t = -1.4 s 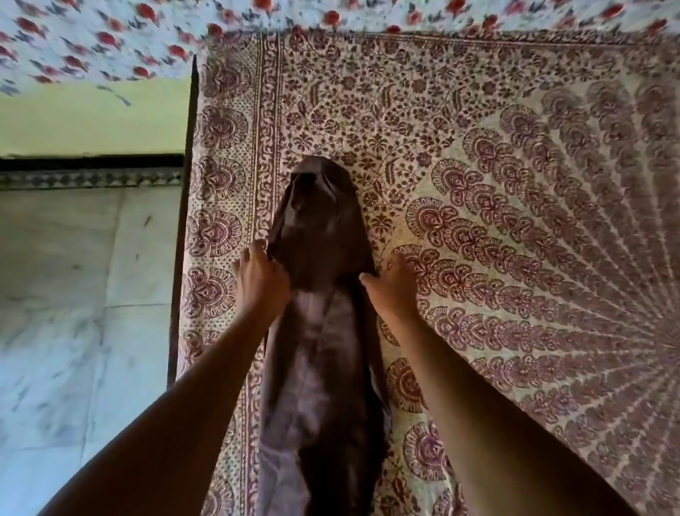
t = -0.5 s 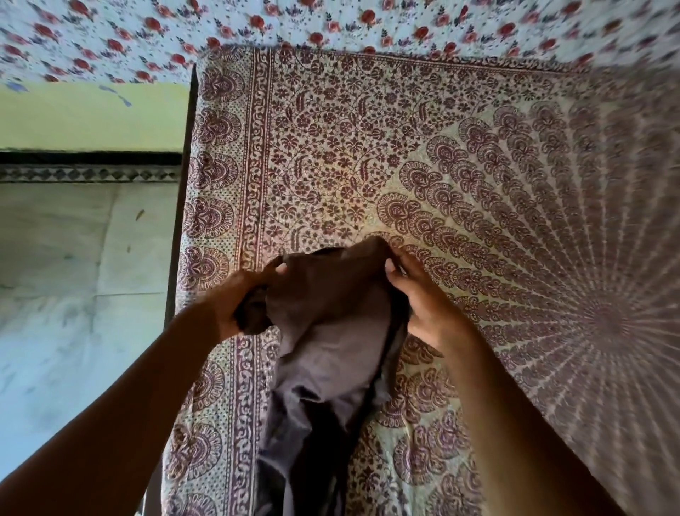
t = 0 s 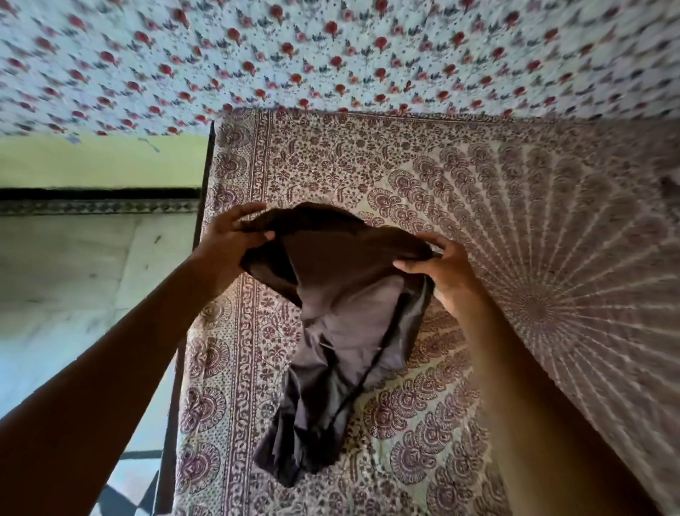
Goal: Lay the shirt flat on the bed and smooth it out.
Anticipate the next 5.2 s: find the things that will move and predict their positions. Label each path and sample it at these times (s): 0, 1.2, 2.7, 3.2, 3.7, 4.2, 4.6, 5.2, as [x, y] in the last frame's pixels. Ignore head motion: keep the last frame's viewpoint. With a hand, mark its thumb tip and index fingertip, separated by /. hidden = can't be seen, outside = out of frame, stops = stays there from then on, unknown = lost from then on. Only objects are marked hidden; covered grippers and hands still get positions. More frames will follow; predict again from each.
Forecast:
dark brown long-sleeved shirt: [342, 314] outside hidden outside [587, 340] [493, 297] [477, 274] [479, 277]

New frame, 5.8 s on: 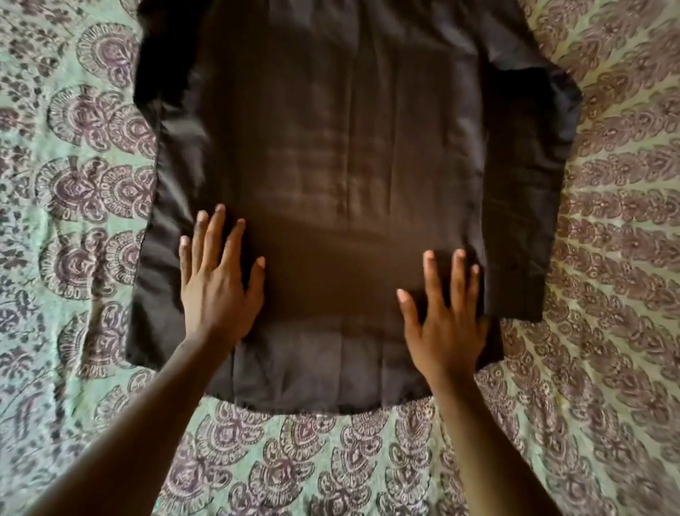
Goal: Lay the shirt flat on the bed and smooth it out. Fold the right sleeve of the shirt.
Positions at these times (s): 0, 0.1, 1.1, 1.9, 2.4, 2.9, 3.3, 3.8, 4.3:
dark brown long-sleeved shirt: [340, 191] [336, 183] [330, 188] [331, 183] [337, 174] [381, 159] [437, 136] [429, 116] [450, 71]
left hand: [259, 260]/[239, 224] [230, 272]/[205, 239] [270, 358]/[243, 283] [295, 369]/[301, 259] [371, 339]/[364, 277] [519, 200]/[508, 163] [521, 235]/[508, 171] [555, 159]/[565, 95] [589, 59]/[594, 52]
right hand: [406, 294]/[435, 260] [426, 312]/[461, 280] [358, 357]/[383, 310] [406, 372]/[453, 324] [481, 352]/[506, 322] [544, 255]/[550, 243] outside outside outside

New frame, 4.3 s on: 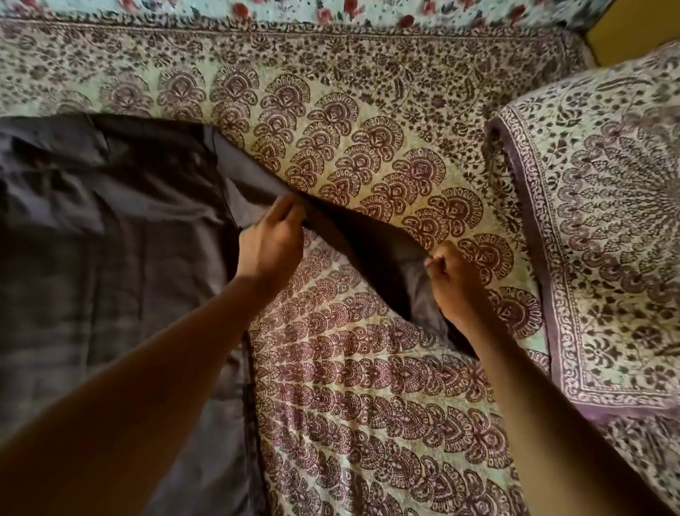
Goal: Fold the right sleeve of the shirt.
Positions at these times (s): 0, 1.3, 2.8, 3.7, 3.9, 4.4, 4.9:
dark brown long-sleeved shirt: [112, 287] [204, 226] [125, 229] [230, 205] [232, 203] [218, 212] [144, 242]
left hand: [293, 226]/[302, 215] [358, 213]/[338, 176] [265, 196]/[249, 160] [369, 206]/[353, 169] [369, 207]/[354, 169] [369, 206]/[353, 169] [290, 186]/[296, 169]
right hand: [429, 257]/[429, 263] [469, 184]/[504, 175] [335, 194]/[352, 160] [447, 208]/[459, 178] [445, 191]/[466, 173] [451, 200]/[470, 178] [374, 187]/[408, 169]

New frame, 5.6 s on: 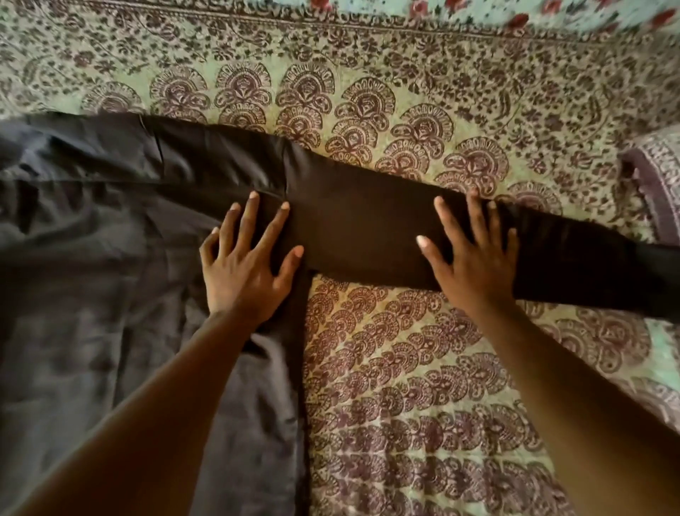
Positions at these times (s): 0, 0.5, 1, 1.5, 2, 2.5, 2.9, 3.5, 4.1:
dark brown long-sleeved shirt: [149, 287] [221, 274] [244, 274] [135, 346] [100, 389] [85, 437] [82, 446] [54, 484] [32, 510]
left hand: [298, 249]/[281, 205] [422, 257]/[414, 212] [434, 254]/[419, 206] [317, 380]/[292, 327] [241, 439]/[223, 388] outside/[149, 466] outside/[142, 467] outside outside
right hand: [424, 239]/[444, 201] [469, 245]/[478, 210] [515, 256]/[531, 214] [375, 233]/[390, 195] [250, 285]/[254, 229] outside/[225, 433] [200, 454]/[213, 377] [190, 466]/[215, 395] outside/[264, 514]

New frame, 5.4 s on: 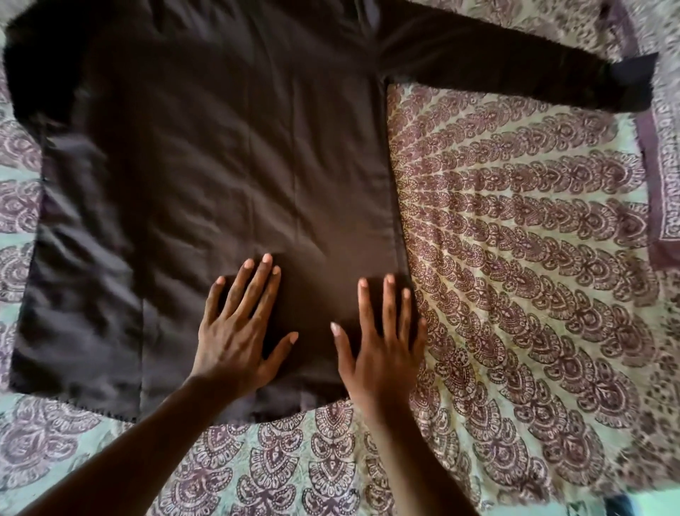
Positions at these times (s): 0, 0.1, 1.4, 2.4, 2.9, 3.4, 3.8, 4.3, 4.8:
dark brown long-sleeved shirt: [228, 176] [229, 178] [231, 210] [222, 227] [201, 231] [186, 203] [141, 209] [158, 199] [212, 188]
left hand: [291, 331]/[270, 270] [293, 321]/[280, 265] [192, 347]/[159, 300] [189, 353]/[155, 306] [130, 399]/[93, 357] [67, 342]/[49, 292] [49, 359]/[32, 306] [47, 325]/[35, 293] [136, 223]/[132, 181]
right hand: [340, 325]/[368, 286] [349, 346]/[379, 306] [275, 289]/[290, 241] [355, 359]/[386, 318] [198, 413]/[216, 352] [137, 350]/[174, 297] [137, 350]/[154, 296] [115, 400]/[122, 342] [157, 324]/[167, 266]

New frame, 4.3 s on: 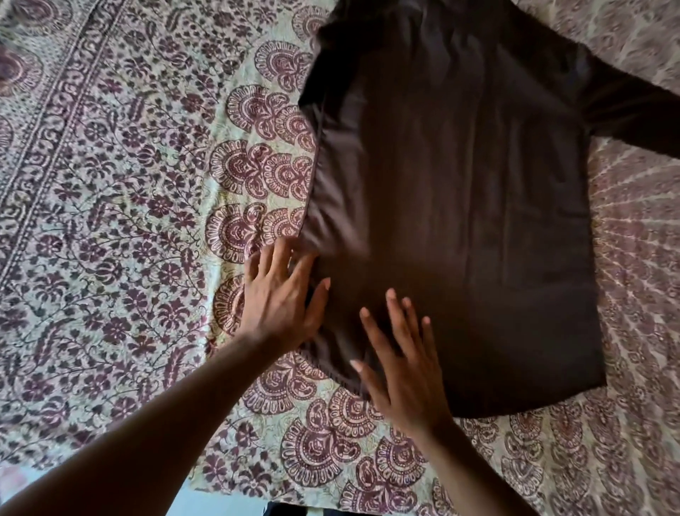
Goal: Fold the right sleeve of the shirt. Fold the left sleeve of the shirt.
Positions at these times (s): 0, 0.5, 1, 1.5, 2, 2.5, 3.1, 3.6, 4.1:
dark brown long-sleeved shirt: [452, 197] [453, 194] [458, 170] [453, 178] [447, 159] [442, 152] [431, 134] [428, 136] [407, 117]
left hand: [322, 281]/[309, 252] [381, 211]/[382, 174] [369, 199]/[367, 161] [369, 201]/[367, 164] [306, 118]/[309, 110] [303, 80]/[300, 56] [276, 56]/[234, 35] [177, 27]/[172, 11] [136, 20]/outside
right hand: [355, 359]/[367, 310] [383, 301]/[395, 253] [392, 238]/[414, 201] [377, 262]/[397, 229] [330, 187]/[362, 166] [327, 144]/[350, 137] [328, 144]/[349, 139] [318, 152]/[348, 139] [309, 135]/[339, 122]

